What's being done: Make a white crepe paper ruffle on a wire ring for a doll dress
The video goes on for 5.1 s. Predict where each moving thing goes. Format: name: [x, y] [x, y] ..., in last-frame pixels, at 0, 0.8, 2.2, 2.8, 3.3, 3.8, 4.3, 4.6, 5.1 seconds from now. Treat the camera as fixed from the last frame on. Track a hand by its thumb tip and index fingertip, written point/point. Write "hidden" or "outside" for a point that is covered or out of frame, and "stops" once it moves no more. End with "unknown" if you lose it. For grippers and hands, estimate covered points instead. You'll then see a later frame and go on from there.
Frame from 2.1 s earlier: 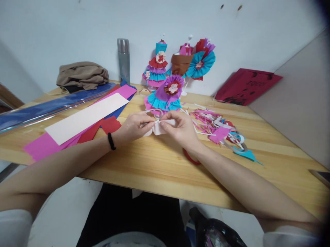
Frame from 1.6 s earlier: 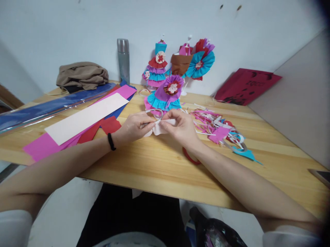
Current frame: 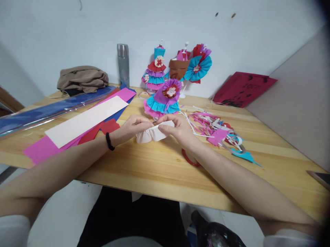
white crepe paper ruffle on wire ring: [154, 132] [153, 135] [154, 133] [156, 124] [155, 131] [155, 131] [153, 137] [153, 134] [154, 132]
left hand: [153, 126]/[152, 134] [156, 130]/[151, 137] [153, 126]/[154, 132] [143, 107]/[148, 115] [146, 115]/[146, 117] [151, 118]/[153, 116] [155, 132]/[150, 141] [153, 130]/[149, 138] [151, 127]/[145, 136]
right hand: [158, 127]/[159, 125] [155, 130]/[156, 128] [158, 128]/[159, 127] [171, 121]/[170, 120] [172, 125]/[170, 122] [166, 125]/[166, 123] [158, 130]/[158, 127] [159, 127]/[159, 125] [155, 130]/[157, 121]

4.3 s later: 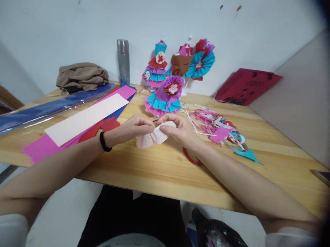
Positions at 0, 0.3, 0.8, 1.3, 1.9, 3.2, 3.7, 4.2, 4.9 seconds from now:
white crepe paper ruffle on wire ring: [154, 135] [154, 132] [155, 130] stops
left hand: [156, 131]/[151, 139] [154, 129]/[150, 137] [152, 126]/[146, 135] [147, 123]/[143, 132] [150, 124]/[143, 134] [148, 124]/[143, 133] [149, 124]/[144, 133] [150, 123]/[144, 133] [151, 124]/[149, 133]

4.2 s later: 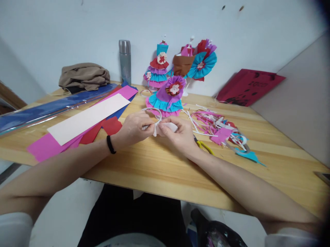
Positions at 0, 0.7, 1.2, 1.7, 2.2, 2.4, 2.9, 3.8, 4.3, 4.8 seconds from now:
left hand: [152, 123]/[145, 133] [152, 124]/[150, 133] [155, 126]/[147, 135] [154, 117]/[141, 126] [152, 115]/[139, 123] [152, 116]/[140, 125] [152, 114]/[140, 125] [156, 123]/[148, 130] stops
right hand: [161, 126]/[160, 129] [160, 125]/[163, 126] [158, 128]/[158, 127] [163, 120]/[160, 129] [154, 130]/[155, 132] [149, 134]/[153, 135] [152, 133]/[157, 141] [159, 126]/[162, 129] [158, 126]/[160, 127] [157, 126]/[161, 126]

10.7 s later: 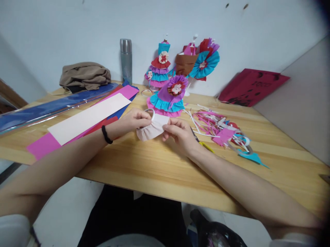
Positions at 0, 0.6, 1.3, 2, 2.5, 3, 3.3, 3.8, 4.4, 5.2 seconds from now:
white crepe paper ruffle on wire ring: [153, 126] [155, 133] [154, 133] [155, 134] [155, 134] [155, 136] [154, 137] [155, 136] [153, 132] [152, 133]
left hand: [153, 123]/[145, 129] [156, 130]/[148, 136] [156, 130]/[149, 136] [155, 131]/[145, 135] [156, 130]/[145, 136] [156, 132]/[145, 136] [154, 133]/[143, 136] [157, 129]/[150, 137] [154, 127]/[148, 132] [156, 128]/[149, 133]
right hand: [162, 125]/[166, 132] [158, 127]/[162, 128] [160, 127]/[160, 129] [157, 127]/[162, 128] [159, 127]/[162, 127] [159, 130]/[163, 130] [159, 127]/[159, 128] [159, 126]/[161, 127] [162, 124]/[164, 131] [157, 128]/[162, 132]

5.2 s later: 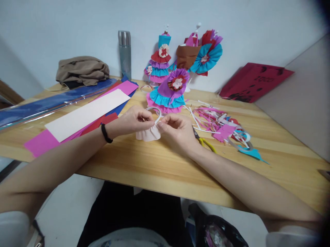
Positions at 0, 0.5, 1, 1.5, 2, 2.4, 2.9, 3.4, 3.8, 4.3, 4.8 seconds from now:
white crepe paper ruffle on wire ring: [152, 130] [153, 131] [154, 129] [153, 130] [153, 131] [154, 130] [151, 122] [151, 122] [151, 121] [151, 119] [154, 134]
left hand: [155, 124]/[149, 129] [156, 125]/[149, 130] [156, 124]/[149, 129] [156, 123]/[150, 129] [157, 125]/[150, 131] [156, 123]/[151, 129] [154, 118]/[148, 123] [153, 117]/[147, 122] [153, 116]/[146, 122] [152, 113]/[145, 119] [155, 131]/[150, 136]
right hand: [157, 124]/[161, 128] [156, 125]/[161, 127] [161, 121]/[163, 123] [159, 124]/[160, 124] [158, 123]/[162, 125] [160, 120]/[161, 123] [162, 118]/[165, 125] [153, 127]/[155, 126] [153, 127]/[153, 126] [152, 129]/[155, 132] [158, 119]/[160, 126]

